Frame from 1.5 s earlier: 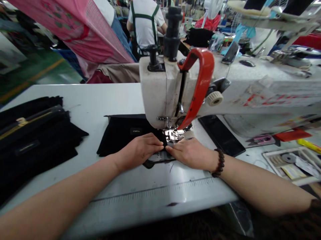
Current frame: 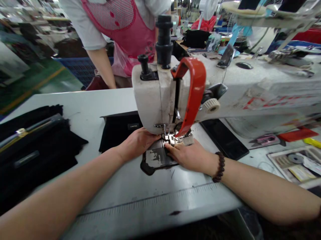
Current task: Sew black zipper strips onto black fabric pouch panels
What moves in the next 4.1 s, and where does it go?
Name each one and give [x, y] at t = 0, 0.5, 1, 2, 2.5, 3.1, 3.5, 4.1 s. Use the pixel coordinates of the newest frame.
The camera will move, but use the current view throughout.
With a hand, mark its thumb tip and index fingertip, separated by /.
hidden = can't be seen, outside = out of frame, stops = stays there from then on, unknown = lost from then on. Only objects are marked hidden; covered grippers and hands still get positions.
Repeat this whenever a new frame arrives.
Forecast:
black zippered fabric pouch panel: [128, 132] [129, 177] [160, 193] [151, 188] [153, 191] [153, 188] [153, 188] [151, 184]
left hand: [160, 138]/[164, 138] [154, 150]/[160, 143] [161, 160]/[166, 151] [149, 220]/[159, 200] outside/[185, 232] outside/[182, 227] outside/[181, 228] outside/[182, 223]
right hand: [170, 154]/[166, 146] [172, 152]/[172, 150] [174, 165]/[170, 159] [185, 233]/[179, 218] outside outside [190, 234]/[193, 235] [190, 235]/[187, 237]

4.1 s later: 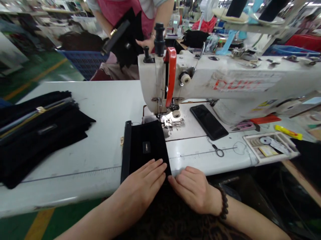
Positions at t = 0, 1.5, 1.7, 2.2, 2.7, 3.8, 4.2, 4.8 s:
black zippered fabric pouch panel: [147, 150] [144, 135] [142, 135] [143, 130] [141, 157] [143, 156] [144, 155] [147, 160]
left hand: [157, 185]/[168, 176] [130, 142]/[136, 129] [123, 142]/[121, 121] [158, 138]/[159, 136] [150, 136]/[160, 133] [158, 132]/[157, 135] [156, 131]/[158, 134] [162, 144]/[163, 137]

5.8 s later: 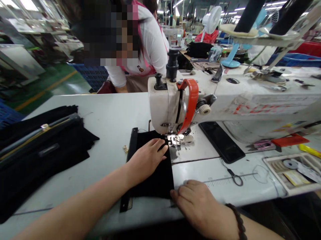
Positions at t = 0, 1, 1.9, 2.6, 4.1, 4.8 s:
black zippered fabric pouch panel: [150, 170] [150, 152] [149, 134] [143, 122] [134, 150] [134, 165]
left hand: [165, 157]/[168, 150] [156, 189]/[168, 180] [156, 157]/[164, 153] [159, 142]/[163, 140] [160, 163]/[166, 158] [156, 175]/[158, 158]
right hand: [180, 202]/[170, 197] [179, 193]/[170, 181] [174, 161]/[168, 154] [171, 152]/[168, 145] [171, 152]/[171, 150] [173, 151]/[173, 149]

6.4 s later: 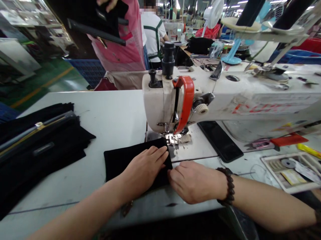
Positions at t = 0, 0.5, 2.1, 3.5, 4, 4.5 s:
black zippered fabric pouch panel: [135, 167] [134, 163] [137, 143] [137, 136] [135, 131] [136, 137]
left hand: [163, 164]/[168, 154] [159, 162]/[167, 152] [153, 159]/[164, 154] [153, 150]/[164, 146] [154, 147]/[164, 145] [155, 151]/[164, 147]
right hand: [172, 184]/[175, 183] [170, 178]/[171, 180] [172, 154]/[170, 157] [174, 141]/[173, 142] [178, 162]/[182, 158] [171, 150]/[170, 148]

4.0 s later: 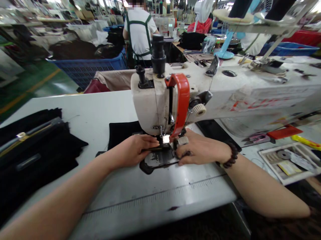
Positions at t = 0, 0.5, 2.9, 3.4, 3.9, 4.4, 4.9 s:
black zippered fabric pouch panel: [129, 135] [132, 141] [130, 136] [131, 136] [130, 136] [134, 163] [79, 138]
left hand: [151, 150]/[162, 146] [153, 154]/[162, 149] [156, 148]/[162, 144] [155, 148]/[162, 144] [154, 146]/[162, 143] [145, 183]/[161, 183] [8, 155]/[31, 134]
right hand: [177, 163]/[181, 159] [170, 151]/[169, 149] unknown

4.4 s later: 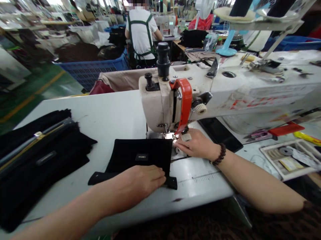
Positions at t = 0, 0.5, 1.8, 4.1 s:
black zippered fabric pouch panel: [140, 160] [95, 136] [106, 106] [106, 106]
black zippered fabric pouch panel: [46, 159] [46, 159] [13, 188] hidden
left hand: [152, 177]/[167, 178] [48, 149]/[63, 132] [23, 170]/[26, 156] unknown
right hand: [176, 145]/[178, 145] [178, 143]/[179, 146] [177, 175]/[179, 173] outside

